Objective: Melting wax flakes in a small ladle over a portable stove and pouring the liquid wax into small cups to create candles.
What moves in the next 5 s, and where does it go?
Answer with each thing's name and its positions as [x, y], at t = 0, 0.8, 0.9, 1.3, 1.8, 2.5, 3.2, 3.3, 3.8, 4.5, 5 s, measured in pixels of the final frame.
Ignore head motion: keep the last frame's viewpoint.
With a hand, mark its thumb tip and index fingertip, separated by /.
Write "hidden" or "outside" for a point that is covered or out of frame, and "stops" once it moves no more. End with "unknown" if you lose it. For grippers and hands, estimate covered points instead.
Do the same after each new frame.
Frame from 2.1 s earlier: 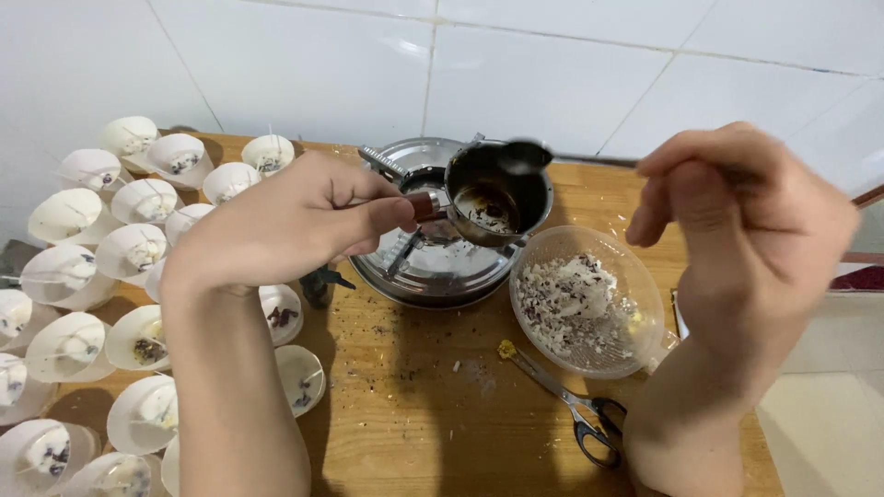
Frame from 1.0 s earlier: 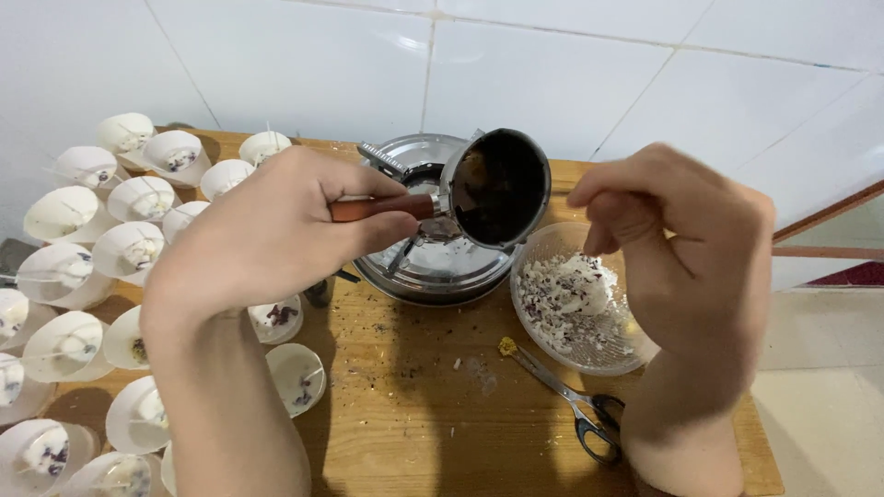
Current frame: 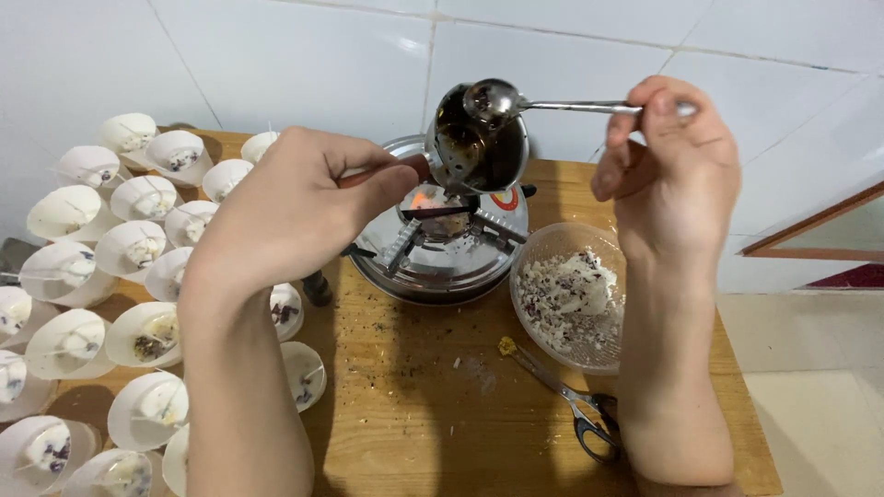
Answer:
metal spoon: [577, 106] [600, 126] [593, 133] [556, 147] [543, 147] [591, 115] [546, 138] [541, 154] [538, 138] [567, 124] [563, 128]
left hand: [413, 170]/[344, 215] [418, 188]/[403, 233] [415, 187]/[387, 237] [415, 191]/[417, 227] [429, 185]/[386, 237] [420, 187]/[364, 236] [417, 186]/[368, 233] [422, 187]/[366, 236] [416, 177]/[373, 237] [413, 177]/[375, 241] [422, 176]/[367, 242]
right hand: [654, 95]/[638, 100] [696, 130]/[657, 139] [677, 133]/[640, 144] [602, 130]/[580, 150] [589, 123]/[580, 132] [684, 93]/[665, 108] [596, 122]/[568, 145] [591, 127]/[568, 152] [594, 121]/[586, 126] [646, 109]/[615, 128] [634, 126]/[604, 142]

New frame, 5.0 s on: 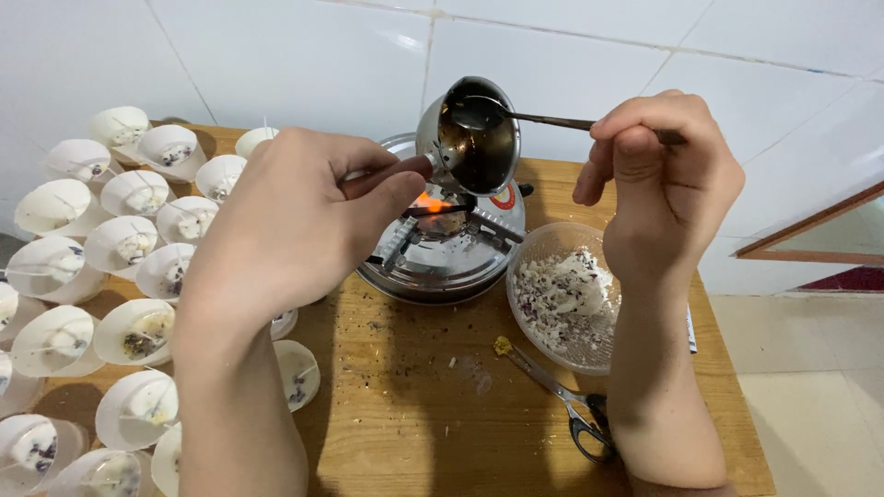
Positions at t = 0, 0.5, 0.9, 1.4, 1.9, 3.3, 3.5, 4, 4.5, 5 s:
small steel ladle pot with wooden handle: [464, 139] [459, 144] [467, 142] [468, 144] [468, 145] [488, 117] [473, 128] [468, 155] [460, 144] [466, 142]
metal spoon: [564, 123] [545, 150] [540, 139] [574, 121] [602, 125] [574, 103] [589, 90] [552, 139] [530, 155] [564, 116]
left hand: [419, 170]/[363, 237] [417, 176]/[362, 239] [419, 176]/[368, 239] [419, 178]/[374, 240] [422, 178]/[369, 238] [423, 153]/[414, 220] [402, 165]/[342, 238] [390, 196]/[414, 217] [390, 188]/[382, 233] [390, 177]/[319, 232]
right hand: [636, 121]/[605, 138] [596, 119]/[572, 143] [600, 112]/[581, 130] [648, 104]/[627, 124] [698, 127]/[658, 141] [659, 95]/[643, 104] [683, 96]/[658, 102] [616, 138]/[586, 135] [596, 127]/[583, 138] [656, 94]/[637, 111]

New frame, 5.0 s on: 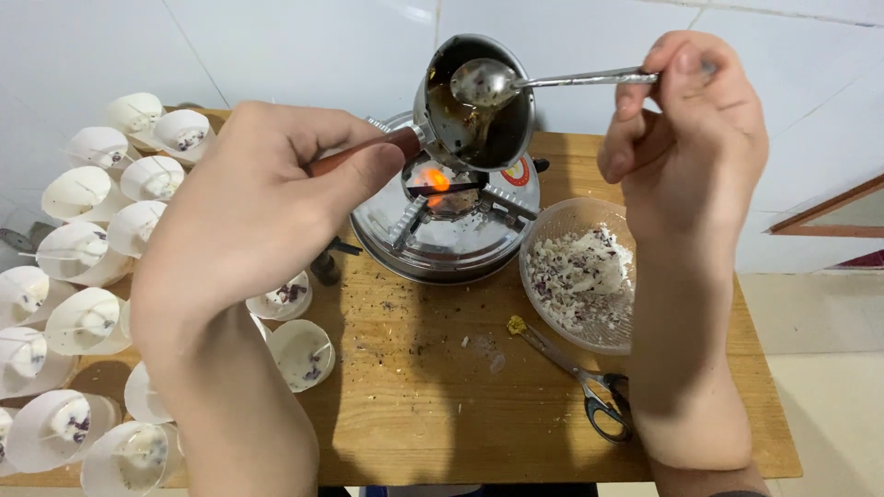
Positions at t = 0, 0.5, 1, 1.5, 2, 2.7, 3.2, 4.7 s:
small steel ladle pot with wooden handle: [468, 109] [469, 120] [461, 132] [459, 117] [509, 138] [480, 153] [451, 144] [448, 144]
metal spoon: [577, 79] [629, 58] [552, 126] [550, 90] [696, 74] [554, 118] [518, 136] [514, 140]
left hand: [390, 149]/[318, 207] [403, 154]/[336, 217] [409, 169]/[335, 215] [403, 145]/[334, 217] [426, 167]/[359, 228] [440, 213]/[449, 213] [437, 228]/[434, 220] [434, 230]/[433, 222]
right hand: [680, 49]/[658, 69] [756, 42]/[716, 68] [618, 77]/[595, 117] [639, 65]/[625, 74] [842, 60]/[743, 85] [606, 94]/[575, 126] [564, 101]/[546, 117] [571, 103]/[552, 120]

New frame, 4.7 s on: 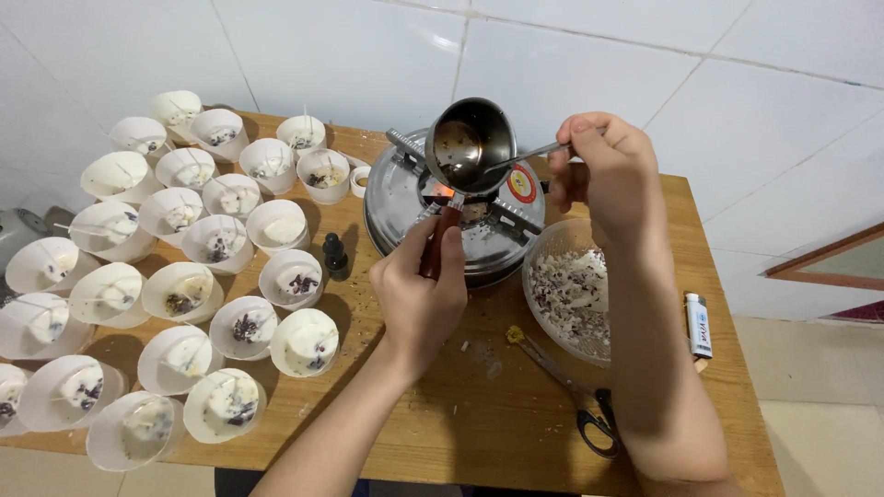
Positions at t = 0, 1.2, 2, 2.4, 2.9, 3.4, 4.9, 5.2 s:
metal spoon: [526, 155] [546, 150] [551, 122] [553, 123] [550, 149] [549, 155] [551, 151] [554, 126]
left hand: [449, 228]/[448, 222] [459, 234]/[458, 227] [457, 234]/[464, 235] [457, 235]/[461, 232] [462, 234]/[458, 227] stops
right hand: [580, 125]/[562, 139] [588, 125]/[565, 149] [612, 101]/[586, 119] [609, 112]/[575, 126] [597, 117]/[573, 145] [591, 125]/[568, 148] [590, 120]/[567, 146] [609, 106]/[581, 130]

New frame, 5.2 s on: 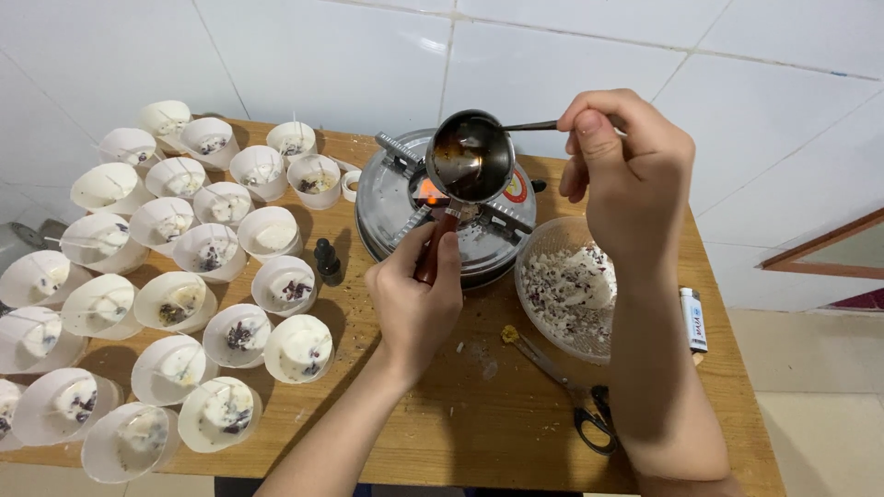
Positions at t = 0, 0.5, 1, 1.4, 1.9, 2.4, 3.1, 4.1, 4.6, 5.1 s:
small steel ladle pot with wooden handle: [467, 162] [467, 162] [468, 161] [469, 163] [469, 161] [469, 163] [472, 163] [423, 336] [436, 336] [435, 343]
metal spoon: [537, 127] [534, 158] [534, 154] [543, 134] [532, 146] [540, 133] [538, 130] [442, 367] stops
left hand: [446, 237]/[445, 229] [447, 237]/[447, 232] [447, 237]/[448, 230] [450, 237]/[453, 231] [448, 238]/[449, 232] [450, 239]/[453, 238] [450, 240]/[453, 236] [394, 413]/[409, 401] [425, 408]/[404, 372] outside
right hand: [590, 105]/[564, 130] [579, 123]/[558, 153] [575, 122]/[552, 150] [599, 108]/[572, 138] [578, 114]/[551, 134] [591, 111]/[567, 142] [593, 106]/[568, 129] [573, 311]/[522, 295] [652, 388]/[604, 336] [680, 466]/[732, 373]

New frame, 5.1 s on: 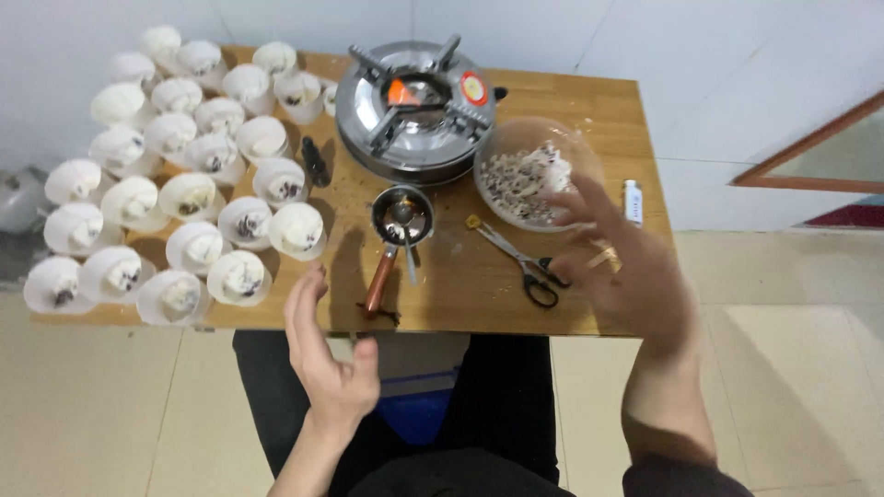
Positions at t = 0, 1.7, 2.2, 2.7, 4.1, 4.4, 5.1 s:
left hand: [365, 342]/[318, 277] [444, 72]/outside outside outside/[475, 18] [408, 75]/[380, 122] [461, 76]/[397, 127] [262, 120]/[267, 132]
right hand: [558, 259]/[579, 175] [304, 389]/[291, 417] unknown

